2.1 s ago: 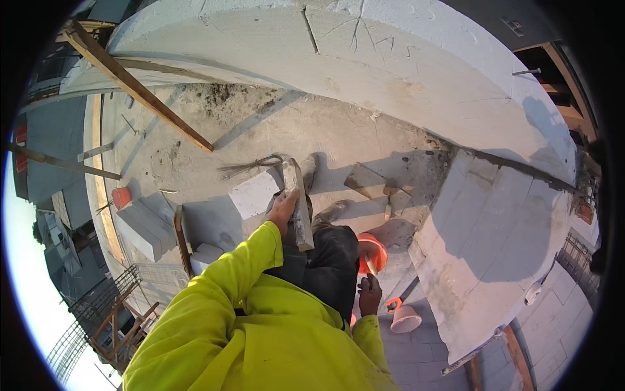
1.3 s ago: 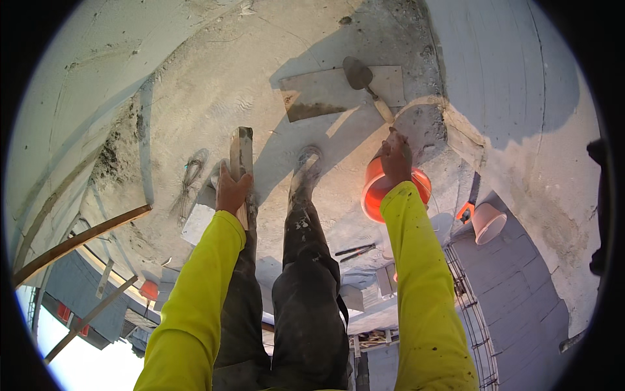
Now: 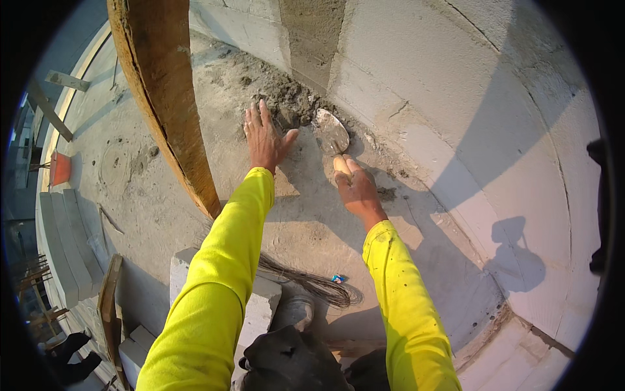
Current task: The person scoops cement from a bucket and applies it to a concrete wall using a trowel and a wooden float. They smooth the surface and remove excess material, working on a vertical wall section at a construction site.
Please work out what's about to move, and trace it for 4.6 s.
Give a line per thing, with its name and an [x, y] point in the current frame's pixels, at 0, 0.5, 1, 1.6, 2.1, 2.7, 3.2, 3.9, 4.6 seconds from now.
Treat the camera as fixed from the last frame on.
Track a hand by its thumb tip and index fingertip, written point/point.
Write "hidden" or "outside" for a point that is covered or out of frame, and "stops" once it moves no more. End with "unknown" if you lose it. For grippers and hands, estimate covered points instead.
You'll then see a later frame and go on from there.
steel trowel with wooden handle: [334, 142] [314, 115] [309, 172] [421, 336] outside hidden hidden outside outside
lump of dark mortar: [286, 115] [297, 96] [301, 146] [383, 257] outside outside outside outside [424, 377]
left hand: [293, 131]/[261, 102] [301, 99]/[290, 80] [312, 155]/[295, 131] [394, 270]/[399, 242] outside outside outside outside [423, 381]/[426, 365]
right hand: [339, 171]/[347, 156] [311, 142]/[321, 126] [310, 199]/[317, 179] [389, 341]/[389, 315] outside unknown

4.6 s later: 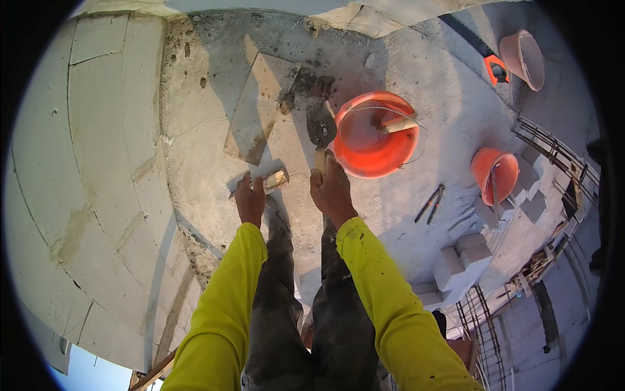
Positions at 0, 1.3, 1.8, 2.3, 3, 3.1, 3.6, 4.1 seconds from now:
steel trowel with wooden handle: [321, 137] [376, 157] [360, 158] [279, 157] [258, 149] [277, 137] [335, 109] [313, 111]
flat rectangular tile: [261, 108] [265, 95] [263, 99] [263, 99] [263, 99] [263, 99] [258, 98] [227, 99]
left hand: [259, 178]/[248, 173] [286, 104]/[282, 101] [231, 145]/[216, 129] [285, 159]/[288, 162] [262, 161]/[272, 164] [264, 153]/[273, 155] [253, 157]/[259, 138] [239, 176]/[230, 164]
right hand: [315, 170]/[328, 149] [370, 191]/[382, 176] [349, 215]/[363, 193] [364, 159]/[355, 157] [272, 184]/[283, 165] [280, 175]/[290, 159] [312, 137]/[332, 127] [299, 142]/[313, 126]

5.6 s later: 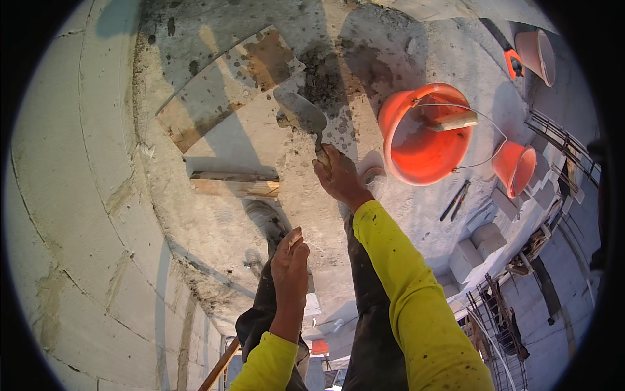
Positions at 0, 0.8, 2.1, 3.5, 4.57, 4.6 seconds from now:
steel trowel with wooden handle: [310, 122] [345, 103] [352, 102] [186, 115] outside outside
left hand: [304, 245]/[301, 231] [301, 244]/[299, 231] [300, 245]/[297, 230] [287, 209]/[278, 198] [265, 200]/[264, 191] [264, 199]/[263, 191]
right hand: [318, 164]/[324, 145] [334, 127]/[335, 129] [341, 134]/[356, 121] [271, 151]/[253, 98] outside outside

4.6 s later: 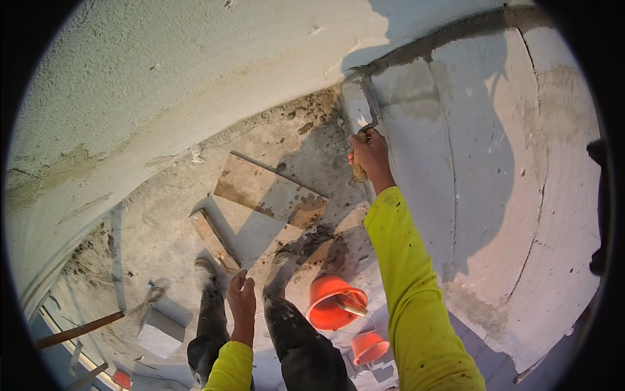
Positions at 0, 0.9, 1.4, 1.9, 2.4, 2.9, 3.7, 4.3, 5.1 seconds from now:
steel trowel with wooden handle: [369, 119] [399, 99] [375, 114] [337, 245] [310, 277] [306, 261] [318, 261] [315, 322] [434, 125]
left hand: [249, 281]/[245, 272] [244, 284]/[241, 276] [240, 284]/[238, 276] [253, 295]/[251, 287] [236, 317]/[236, 307] [235, 312]/[233, 304] [237, 322]/[236, 313] [189, 353]/[185, 341] [191, 376]/[188, 367]
right hand: [352, 135]/[356, 136] [391, 103]/[390, 110] [365, 122]/[365, 127] [323, 267]/[324, 269] [297, 286]/[297, 289] [299, 270]/[293, 274] [310, 280]/[312, 282] [379, 351]/[368, 330] [401, 165]/[421, 152]

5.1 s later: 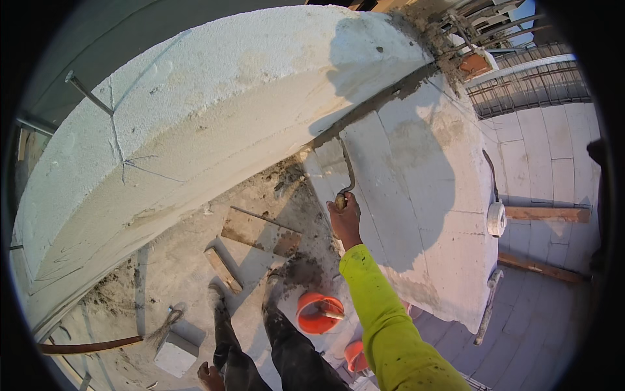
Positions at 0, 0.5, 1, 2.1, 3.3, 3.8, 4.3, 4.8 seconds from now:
steel trowel with wooden handle: [349, 176] [337, 160] [362, 149] [390, 137] [321, 197] [295, 289] [288, 296] [288, 296]
left hand: [210, 368]/[206, 363] [209, 373]/[205, 368] [206, 373]/[203, 368] [156, 337]/[144, 322] unknown
right hand: [329, 204]/[344, 193] [324, 176]/[333, 170] [340, 174]/[353, 163] [379, 156]/[372, 161] [309, 210]/[306, 216] [286, 300]/[292, 300] [307, 315]/[305, 316] [314, 311]/[310, 310]

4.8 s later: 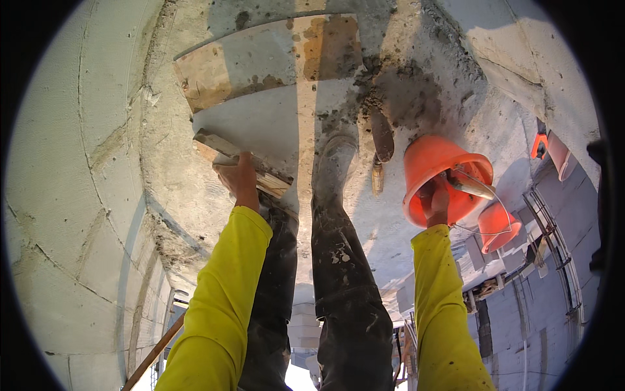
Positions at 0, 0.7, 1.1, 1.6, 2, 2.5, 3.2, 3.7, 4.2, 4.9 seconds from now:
wooden float: [242, 164] [292, 220] hidden hidden hidden hidden hidden hidden hidden hidden
left hand: [245, 151]/[224, 160] [276, 187]/[279, 149] unknown
right hand: [435, 174]/[428, 173] [357, 259]/[350, 188] unknown

